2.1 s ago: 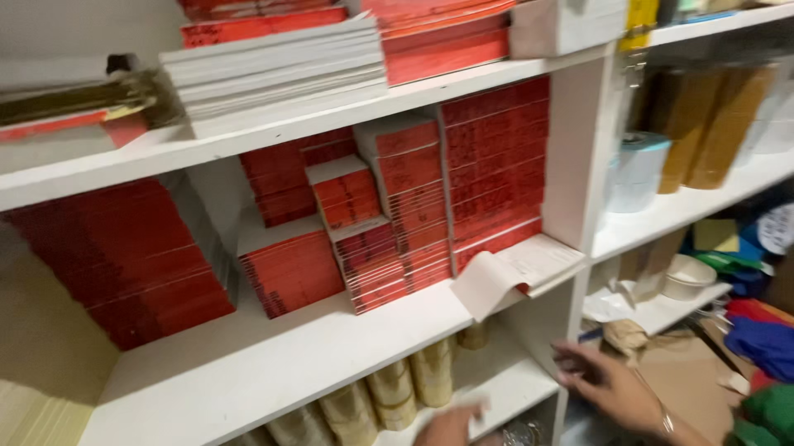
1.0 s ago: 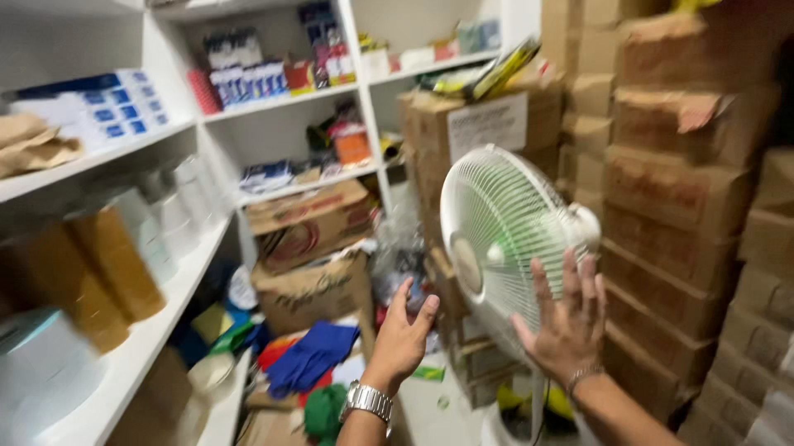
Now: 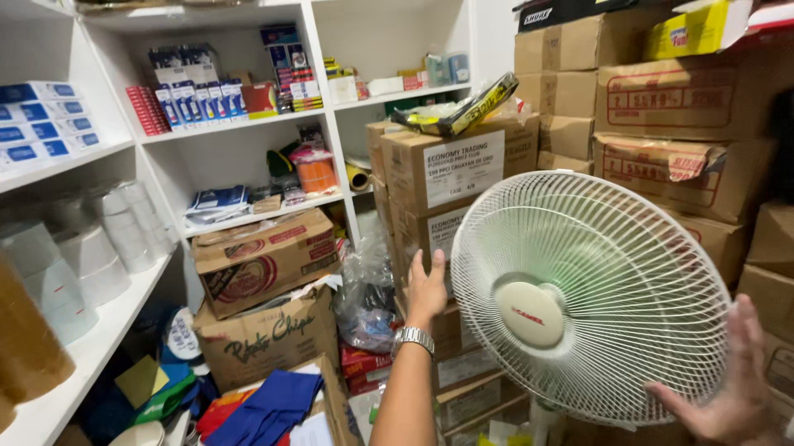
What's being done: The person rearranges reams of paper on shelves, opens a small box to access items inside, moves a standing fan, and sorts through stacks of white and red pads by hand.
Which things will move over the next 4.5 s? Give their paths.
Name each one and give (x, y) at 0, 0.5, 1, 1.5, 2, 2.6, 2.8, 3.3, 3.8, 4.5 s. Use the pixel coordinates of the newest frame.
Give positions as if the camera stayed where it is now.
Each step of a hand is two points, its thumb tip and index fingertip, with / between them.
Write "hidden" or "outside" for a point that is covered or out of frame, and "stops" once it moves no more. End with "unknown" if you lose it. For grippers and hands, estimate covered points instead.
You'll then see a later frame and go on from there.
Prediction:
white standing fan: (577, 301) (559, 304) (567, 337) (554, 327) (591, 317) (582, 326) (582, 328) (593, 329) (589, 336) (582, 344)
left hand: (439, 258)/(422, 256) (443, 241)/(438, 243) (418, 293)/(412, 300) (431, 317)/(406, 335) (466, 306)/(440, 298) (446, 316)/(434, 308) (462, 346)/(435, 344) (444, 334)/(432, 330) (427, 330)/(429, 330) (408, 351)/(414, 340)
right hand: (654, 400)/(737, 311) (660, 400)/(696, 338) (710, 426)/(722, 368) (705, 350)/(704, 320) (779, 369)/(759, 350) (757, 364)/(765, 345) (761, 330)/(741, 310) (758, 346)/(775, 328) (754, 361)/(790, 339) (637, 413)/(698, 373)

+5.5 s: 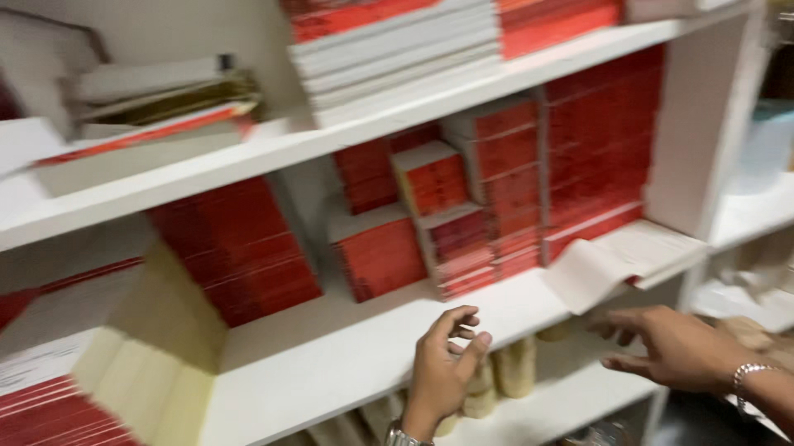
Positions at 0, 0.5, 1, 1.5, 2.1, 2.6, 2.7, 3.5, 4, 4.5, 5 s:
white pad with red spine: (624, 260) (623, 241) (647, 243) (652, 243) (631, 242) (564, 273) (549, 280) (398, 349) (384, 340) (322, 349) (243, 345)
white pad with red spine: hidden hidden hidden hidden hidden hidden hidden hidden hidden (309, 429) outside
left hand: (492, 344)/(483, 318) (404, 366)/(399, 348) (400, 361)/(397, 344) (404, 351)/(399, 339) (410, 357)/(408, 344) (420, 361)/(415, 345) (423, 363)/(418, 347) (371, 365)/(406, 348) (363, 359)/(369, 347) (284, 440)/(295, 431) outside
right hand: (610, 370)/(597, 333) (606, 304)/(617, 234) (611, 302)/(637, 276) (654, 308)/(609, 249) (615, 275)/(586, 239) (491, 330)/(514, 304) (476, 342)/(505, 308) (435, 355)/(392, 364) (411, 331)/(412, 345) (342, 345)/(354, 341) (267, 351)/(276, 342)

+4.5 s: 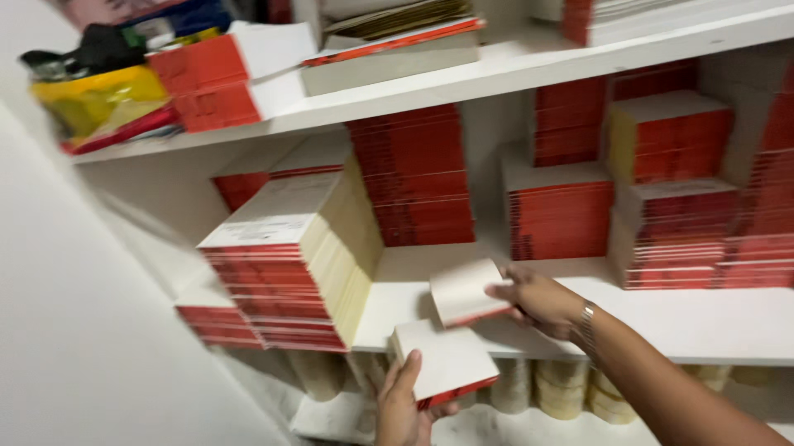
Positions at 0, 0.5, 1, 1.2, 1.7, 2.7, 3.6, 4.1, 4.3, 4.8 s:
white pad with red spine: (469, 292) (393, 266) (393, 266) (392, 268) (392, 268) hidden hidden hidden hidden hidden
white pad with red spine: (444, 359) (376, 398) (389, 383) (396, 368) (432, 358) (394, 266) (392, 264) stops
white pad with red spine: hidden hidden hidden hidden hidden (396, 380) (399, 371) (409, 353) (422, 343) (436, 307)
left hand: (421, 359)/(428, 355) (356, 407)/(355, 404) (353, 390)/(388, 395) (365, 380)/(399, 371) (399, 364)/(416, 357) (371, 387)/(383, 382) (369, 377)/(391, 371) (383, 366)/(396, 351) (404, 349)/(405, 337) (425, 336)/(408, 310)
right hand: (487, 295)/(500, 295) (411, 278)/(418, 272) (399, 284)/(427, 287) (411, 285)/(425, 310) (456, 356)/(459, 352) (424, 275)/(418, 264) (405, 294)/(412, 276) (429, 316)/(436, 334) (452, 336)/(446, 325) (446, 317)/(456, 325)

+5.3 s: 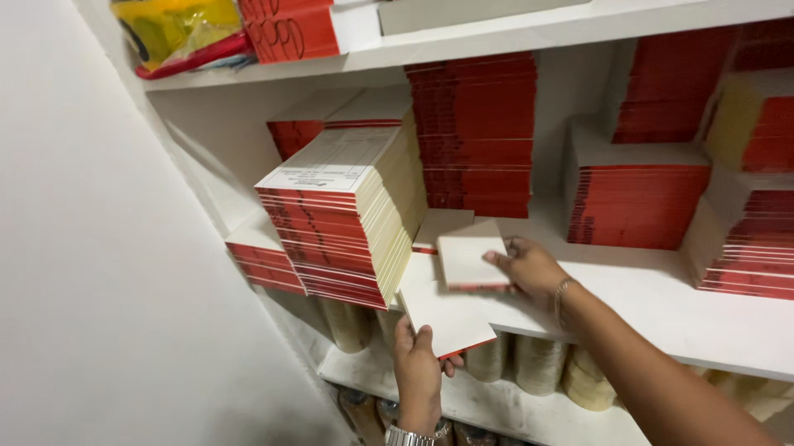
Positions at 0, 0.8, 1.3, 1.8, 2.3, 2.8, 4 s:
white pad with red spine: (473, 256) (439, 231) (441, 233) (445, 226) (445, 226) hidden hidden
white pad with red spine: (447, 317) (438, 321) (439, 321) (457, 296) (471, 246) (450, 223) (453, 229)
left hand: (426, 335)/(432, 327) (420, 340)/(420, 324) (425, 339)/(422, 322) (441, 316)/(439, 297) (447, 315)/(427, 286) (468, 364)/(448, 308) (487, 331)/(468, 299)
right hand: (485, 261)/(495, 260) (445, 259)/(462, 244) (449, 267)/(465, 239) (480, 306)/(483, 299) (495, 260)/(494, 252) (462, 251)/(473, 232) (780, 195)/(789, 170)

